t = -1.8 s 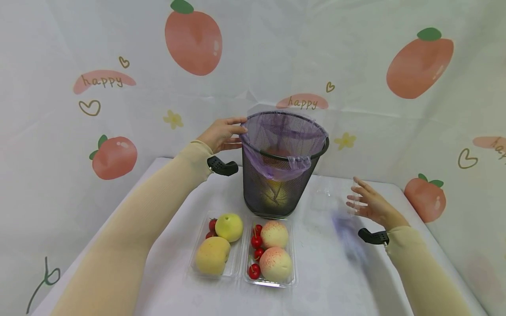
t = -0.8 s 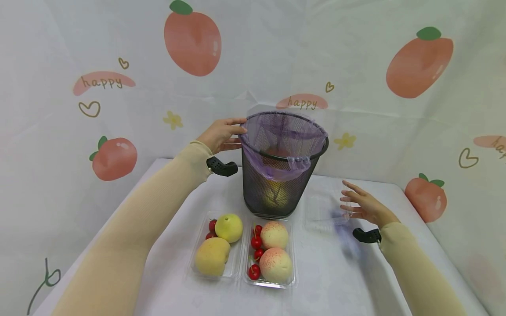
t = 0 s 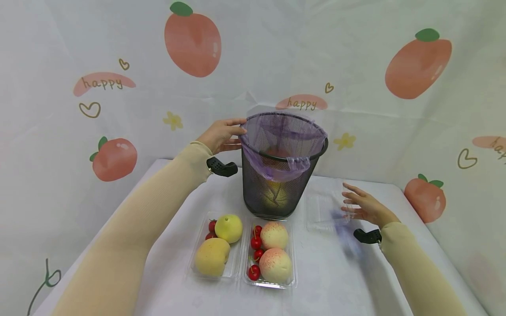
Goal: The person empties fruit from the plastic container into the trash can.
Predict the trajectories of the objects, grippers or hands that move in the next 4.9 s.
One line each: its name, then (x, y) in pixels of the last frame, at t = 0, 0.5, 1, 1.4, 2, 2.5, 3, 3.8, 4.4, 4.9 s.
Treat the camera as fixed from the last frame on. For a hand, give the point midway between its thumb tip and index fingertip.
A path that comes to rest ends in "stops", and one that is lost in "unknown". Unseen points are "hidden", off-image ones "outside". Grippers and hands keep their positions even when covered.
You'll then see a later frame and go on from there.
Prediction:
right hand: (343, 189) (344, 192) (344, 196) (344, 198) (342, 201) (342, 202) (342, 201) (350, 195) (361, 184) (353, 178)

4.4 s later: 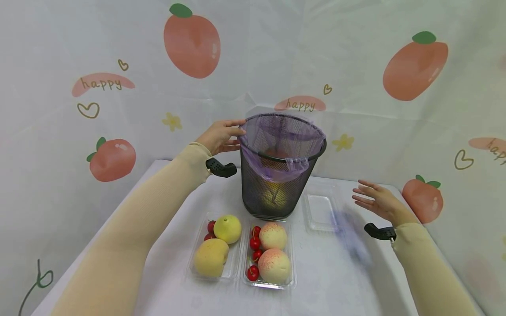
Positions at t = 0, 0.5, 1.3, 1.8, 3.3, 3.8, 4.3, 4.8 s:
right hand: (360, 185) (351, 179) (323, 199) (305, 224) (286, 243) (286, 240) stops

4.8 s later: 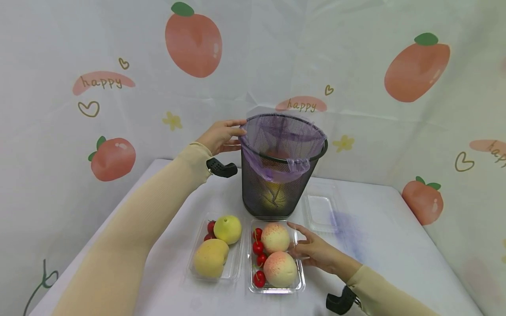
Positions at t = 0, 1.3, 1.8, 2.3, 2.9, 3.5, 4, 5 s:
clear container of peaches and cherries: (275, 256) (274, 256) (274, 256) (275, 256) (281, 254) (291, 250) (300, 246) (320, 237)
right hand: (289, 239) (291, 240) (290, 240) (291, 241) (296, 240) (306, 236) (315, 233) (336, 223)

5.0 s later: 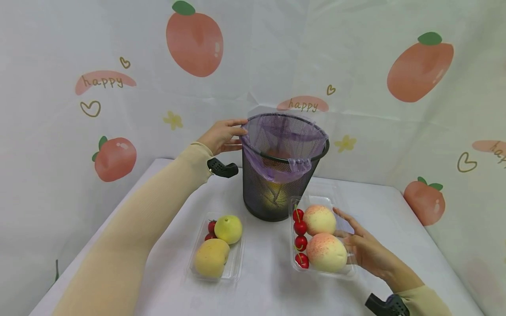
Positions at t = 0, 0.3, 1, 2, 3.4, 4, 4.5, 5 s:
clear container of peaches and cherries: (321, 238) (328, 234) (345, 223) (360, 212) (369, 194) (367, 180) (364, 168) (355, 159)
right hand: (337, 224) (345, 221) (360, 211) (374, 198) (385, 177) (383, 164) (378, 153) unknown

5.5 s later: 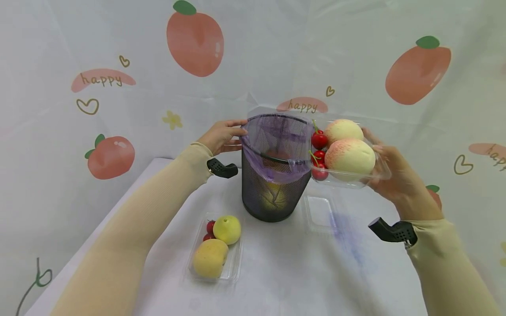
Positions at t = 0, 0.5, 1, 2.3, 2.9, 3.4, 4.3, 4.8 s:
clear container of peaches and cherries: (347, 151) (341, 148) (339, 142) (336, 126) (333, 123) (330, 121) (322, 118) (319, 120)
right hand: (364, 135) (360, 132) (360, 125) (361, 108) (360, 105) (355, 103) (347, 100) (343, 99)

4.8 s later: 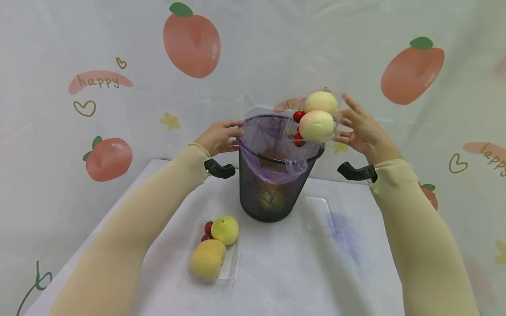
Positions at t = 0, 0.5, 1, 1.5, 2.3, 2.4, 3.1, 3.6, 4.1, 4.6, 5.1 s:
clear container of peaches and cherries: (315, 120) (313, 119) (311, 119) (310, 119) (310, 118) (310, 118) (308, 118) (306, 118) (305, 117) stops
right hand: (338, 100) (336, 99) (333, 100) (332, 99) (330, 97) (329, 97) (327, 98) (324, 97) (321, 97) (319, 97) (317, 97)

